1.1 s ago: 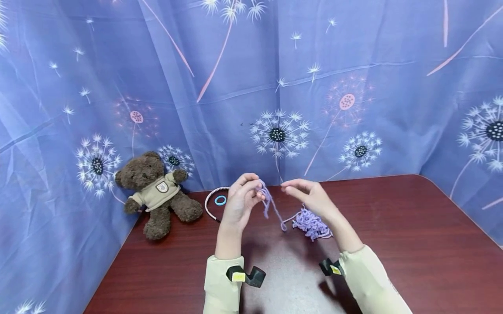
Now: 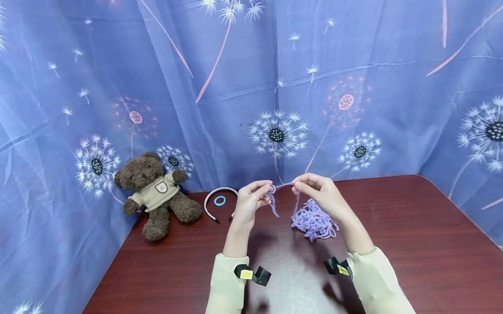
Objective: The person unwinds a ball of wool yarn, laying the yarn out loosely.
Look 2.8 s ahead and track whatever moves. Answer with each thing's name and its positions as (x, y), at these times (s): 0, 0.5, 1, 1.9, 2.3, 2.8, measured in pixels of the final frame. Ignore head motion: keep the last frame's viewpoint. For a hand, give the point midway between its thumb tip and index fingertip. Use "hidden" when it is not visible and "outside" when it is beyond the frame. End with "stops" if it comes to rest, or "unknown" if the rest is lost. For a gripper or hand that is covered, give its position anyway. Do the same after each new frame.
left hand: (274, 184) (241, 177) (215, 178) (267, 182) (247, 178) (238, 197)
right hand: (297, 184) (327, 170) (352, 167) (275, 194) (296, 186) (315, 181)

